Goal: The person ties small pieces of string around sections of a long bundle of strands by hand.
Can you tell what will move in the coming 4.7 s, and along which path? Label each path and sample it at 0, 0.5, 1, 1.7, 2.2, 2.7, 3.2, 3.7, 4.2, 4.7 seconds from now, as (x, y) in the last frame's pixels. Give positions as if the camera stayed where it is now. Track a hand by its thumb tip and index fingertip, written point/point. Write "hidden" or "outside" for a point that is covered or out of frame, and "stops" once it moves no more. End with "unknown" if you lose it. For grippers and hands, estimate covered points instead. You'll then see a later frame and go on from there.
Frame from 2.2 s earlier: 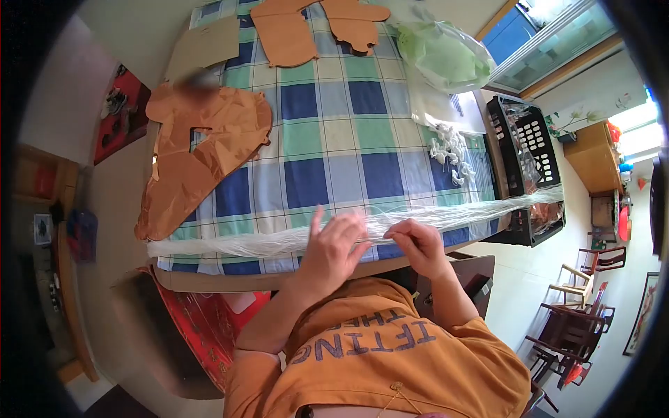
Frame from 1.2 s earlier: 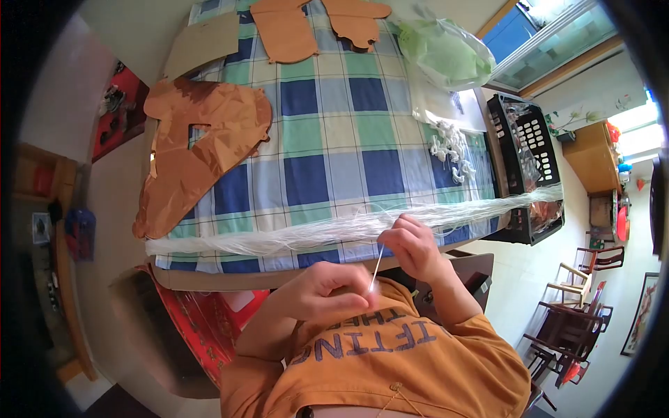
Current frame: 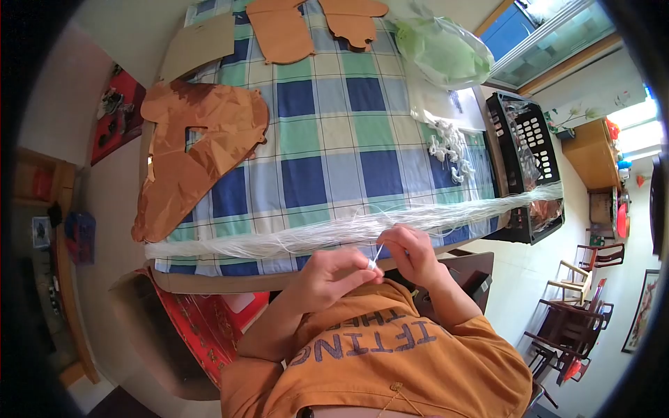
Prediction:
white string wound into a small coil: (371, 265) (365, 249) (371, 253) (367, 255) (367, 256) (378, 255) (381, 222) (478, 175) (461, 178) hidden
left hand: (362, 273)/(373, 252) (362, 256)/(362, 250) (360, 252)/(365, 248) (360, 258)/(358, 254) (365, 254)/(363, 249) (371, 256)/(367, 255) (375, 241)/(378, 236) (331, 411)/(335, 409) (344, 398)/(346, 400) (347, 391)/(347, 396)
right hand: (385, 246)/(382, 244) (374, 257)/(371, 248) (378, 258)/(378, 253) (387, 260)/(388, 258) (374, 264)/(374, 259) (375, 247)/(379, 241) (385, 226)/(390, 224) (478, 180)/(480, 176) (468, 181)/(463, 173) (462, 187)/(455, 180)

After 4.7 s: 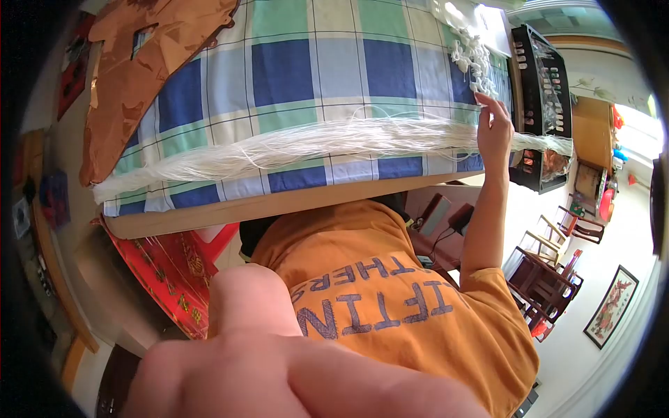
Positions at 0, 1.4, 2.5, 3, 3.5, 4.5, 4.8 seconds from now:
white string wound into a small coil: hidden (411, 155) (361, 214) (368, 192) (373, 199) (377, 156) (367, 169)
left hand: outside (453, 188)/(475, 177) (367, 246)/(384, 205) (359, 214)/(354, 184) (366, 225)/(372, 194) (374, 182)/(394, 162) (365, 183)/(365, 177)
right hand: (486, 108)/(479, 98) (371, 134)/(368, 90) (378, 191)/(379, 184) (389, 182)/(390, 175) (396, 190)/(393, 184) (382, 185)/(383, 176) (381, 189)/(381, 163)

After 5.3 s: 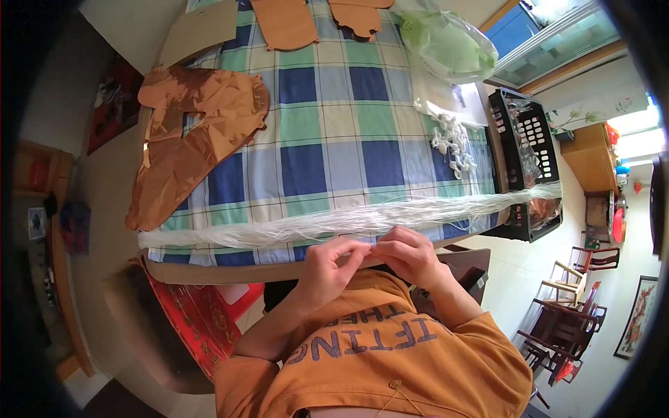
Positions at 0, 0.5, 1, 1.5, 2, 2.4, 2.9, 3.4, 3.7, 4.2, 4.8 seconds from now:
white string wound into a small coil: (371, 249) (367, 242) (369, 243) (386, 261) (380, 246) (385, 262) (383, 214) (448, 173) (452, 166) hidden hidden
left hand: (362, 252)/(366, 243) (358, 247)/(359, 245) (361, 249)/(361, 247) (372, 262)/(372, 258) (366, 249)/(363, 244) (374, 258)/(372, 252) (367, 237)/(375, 225) (363, 234)/(369, 226) (355, 314)/(353, 318) outside (254, 402)/(249, 397)
right hand: (379, 255)/(376, 251) (383, 247)/(382, 240) (368, 252)/(370, 246) (376, 239)/(378, 234) (373, 243)/(374, 234) (379, 249)/(381, 242) (383, 223)/(388, 222) (448, 182)/(454, 180) (453, 175)/(476, 155) (457, 164)/(463, 159) (447, 177)/(447, 175)

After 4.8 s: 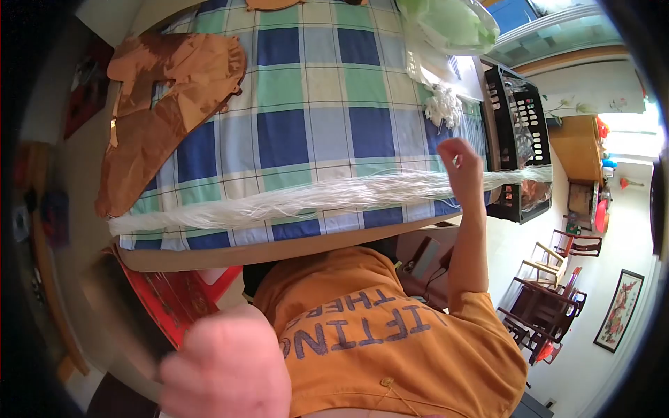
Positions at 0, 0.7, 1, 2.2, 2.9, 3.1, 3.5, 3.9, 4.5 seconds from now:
white string wound into a small coil: hidden (385, 185) (383, 197) (377, 244) (365, 217) (393, 238) (364, 226) (364, 211) (356, 217)
left hand: outside (369, 189)/(371, 176) (422, 229)/(454, 206) (377, 277)/(386, 263) (366, 232)/(370, 225) (379, 265)/(386, 262) (360, 251)/(376, 245) (368, 239)/(372, 226) (356, 233)/(353, 227)
right hand: (442, 151)/(443, 148) (391, 189)/(395, 180) (345, 216)/(327, 208) (371, 232)/(369, 231) (378, 238)/(374, 242) (380, 232)/(373, 232) (374, 247)/(372, 245) (366, 252)/(361, 249) (373, 230)/(373, 216)

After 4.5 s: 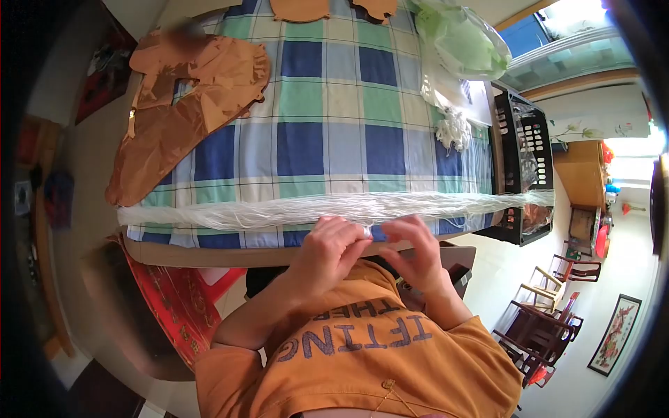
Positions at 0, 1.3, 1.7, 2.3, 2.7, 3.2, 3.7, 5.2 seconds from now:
white string wound into a small coil: (367, 230) (375, 241) (360, 226) (372, 229) (354, 215) (363, 230) (360, 217) (401, 218)
left hand: (366, 244)/(363, 239) (365, 244)/(368, 241) (346, 221)/(350, 222) (364, 234)/(361, 228) (351, 217)/(347, 212) (358, 236)/(358, 232) (357, 216)/(355, 214) (445, 363)/(467, 340)
right hand: (381, 243)/(383, 229) (384, 241)/(387, 234) (375, 241)/(375, 236) (367, 231)/(366, 228) (370, 242)/(379, 230) (371, 239)/(369, 233) (362, 227)/(368, 224) (406, 221)/(405, 212)

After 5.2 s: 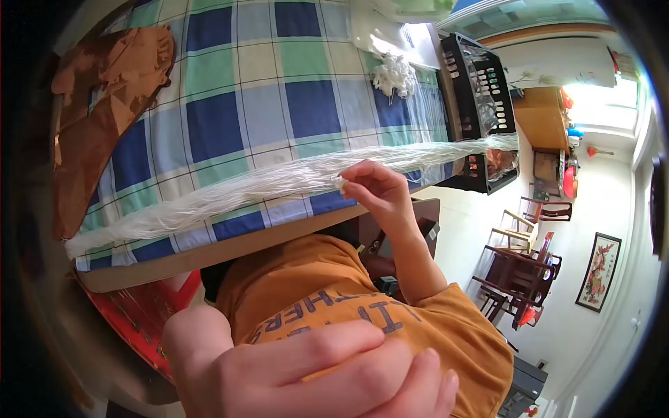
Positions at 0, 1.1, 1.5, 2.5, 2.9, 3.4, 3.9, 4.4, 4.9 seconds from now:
white string wound into a small coil: (340, 183) (405, 119) stops
left hand: (410, 389)/(435, 367) (420, 417)/(423, 400) (386, 391)/(396, 389) (372, 370)/(420, 376) (456, 374)/(501, 387) (295, 238)/(316, 228) (273, 205)/(277, 197) (356, 395)/(398, 412) outside/(406, 412)
right hand: (346, 186)/(344, 176) (419, 124)/(423, 113) (401, 157)/(403, 154) (402, 163)/(402, 159) (396, 167)/(397, 160) (405, 163)/(406, 159) (412, 162)/(412, 159) (386, 165)/(386, 160) (369, 165)/(368, 163)

